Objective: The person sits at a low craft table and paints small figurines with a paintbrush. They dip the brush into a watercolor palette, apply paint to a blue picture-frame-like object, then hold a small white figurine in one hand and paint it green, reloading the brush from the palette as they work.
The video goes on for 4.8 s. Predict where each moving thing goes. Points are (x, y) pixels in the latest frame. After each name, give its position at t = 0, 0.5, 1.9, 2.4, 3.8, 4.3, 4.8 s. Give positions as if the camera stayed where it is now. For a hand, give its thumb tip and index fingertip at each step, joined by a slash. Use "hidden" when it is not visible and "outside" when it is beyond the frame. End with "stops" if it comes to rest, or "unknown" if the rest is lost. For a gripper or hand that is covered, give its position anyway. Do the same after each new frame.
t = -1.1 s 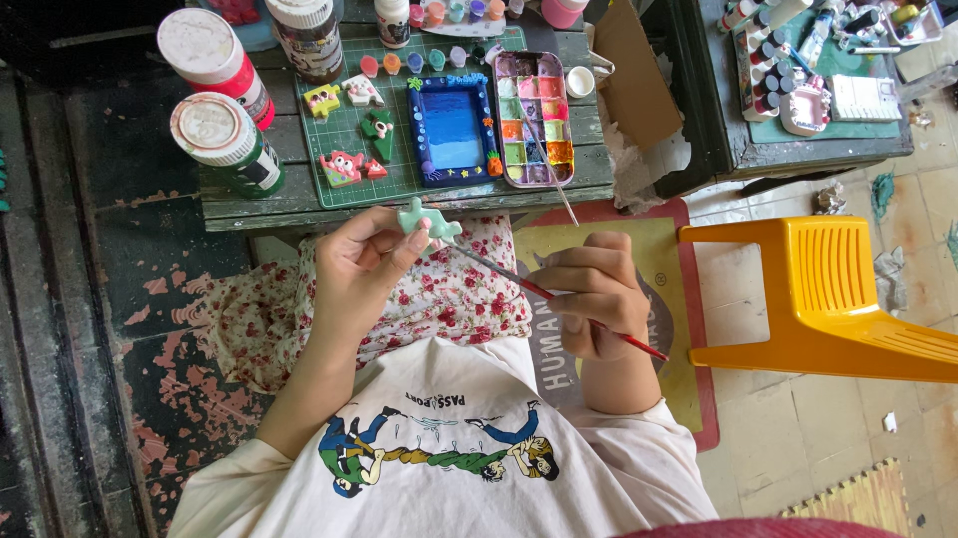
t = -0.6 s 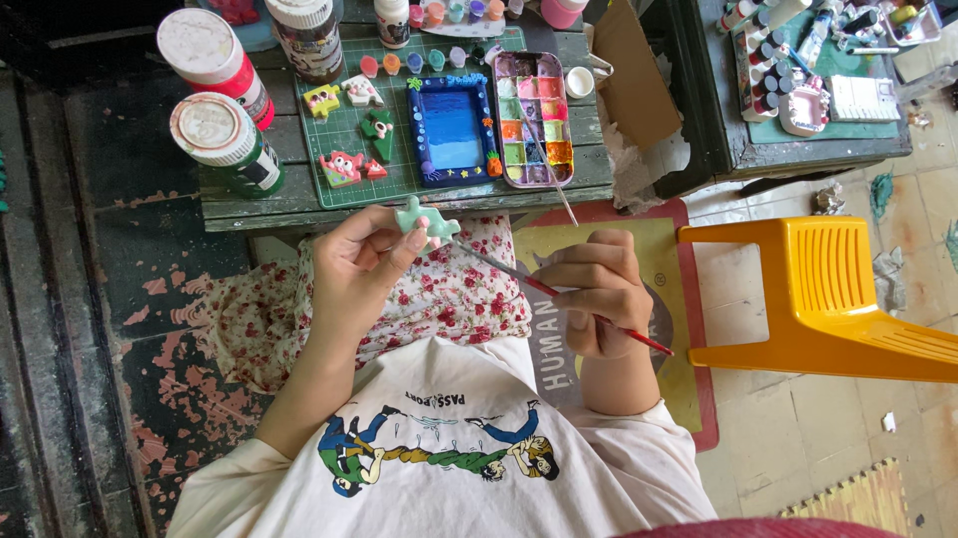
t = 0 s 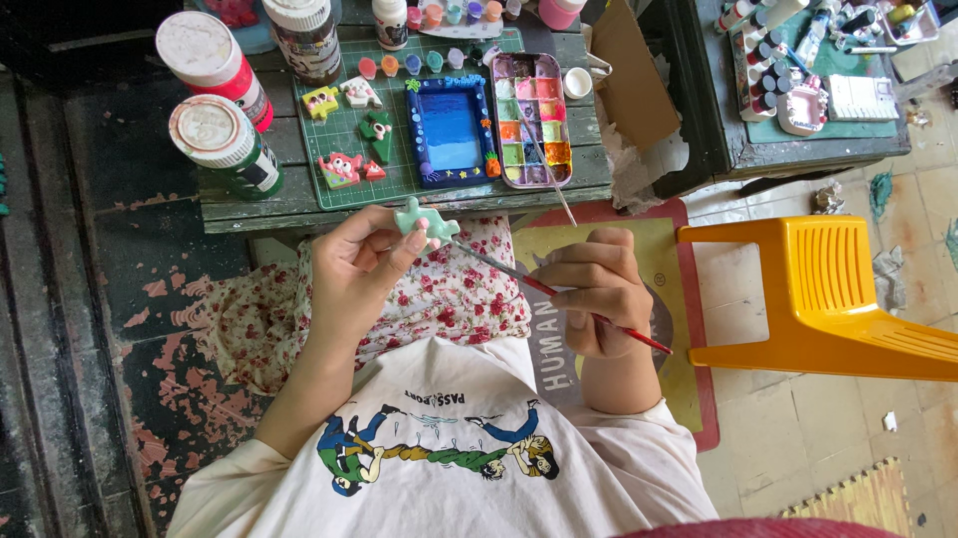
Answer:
small mint-green figurine: (425, 224) (424, 222) (424, 212) (423, 212) (413, 197) (391, 188) (386, 186)
red-handled paintbrush: (560, 297) (569, 295) (542, 307) (552, 298) (633, 249) (578, 156) (550, 114)
left hand: (418, 239)/(418, 220) (414, 235)/(418, 219) (407, 221)/(419, 210) (407, 224)/(417, 210) (409, 212)/(409, 197) (388, 200)/(381, 185) (381, 199)/(376, 186)
right hand: (565, 296)/(564, 294) (591, 307)/(585, 300) (565, 320)/(562, 314) (574, 313)/(570, 303) (641, 245)/(627, 249) (593, 158)/(585, 153) (545, 115)/(545, 114)

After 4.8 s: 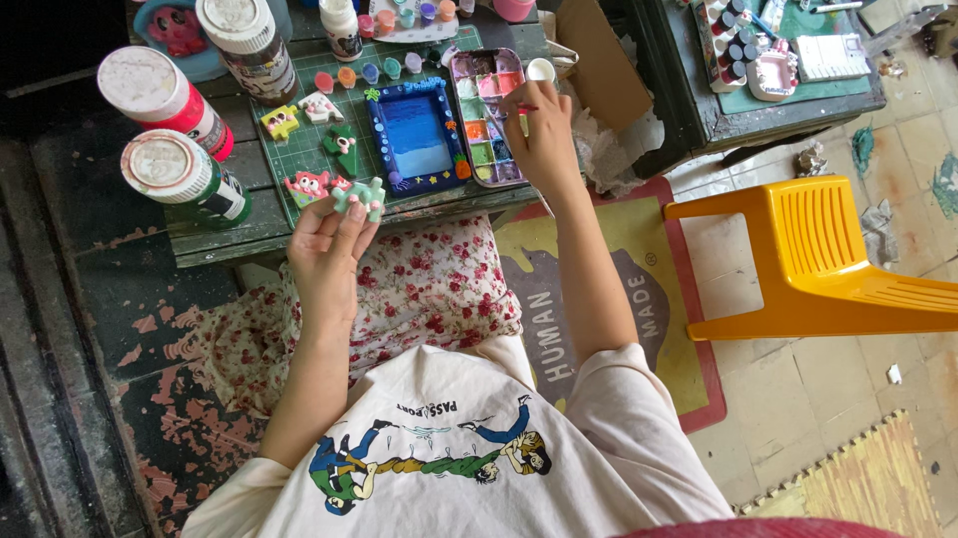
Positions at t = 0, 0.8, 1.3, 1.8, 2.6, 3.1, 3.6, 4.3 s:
small mint-green figurine: (359, 197) (385, 210) (384, 210) (388, 212) (390, 217) (389, 215) (365, 202) (354, 198)
red-handled paintbrush: (518, 111) (500, 267) (499, 278) (514, 275) (509, 271) (507, 261) (557, 161) (509, 97)
left hand: (355, 211)/(350, 199) (356, 221)/(375, 210) (357, 223)/(375, 211) (359, 225)/(377, 213) (360, 227)/(376, 216) (358, 223)/(374, 218) (357, 213)/(359, 203) (348, 213)/(341, 200)
right hand: (514, 112)/(513, 111) (535, 283)/(530, 275) (536, 288)/(530, 279) (537, 287)/(531, 280) (547, 291)/(540, 282) (545, 279)/(540, 273) (583, 179)/(573, 173) (505, 99)/(507, 97)

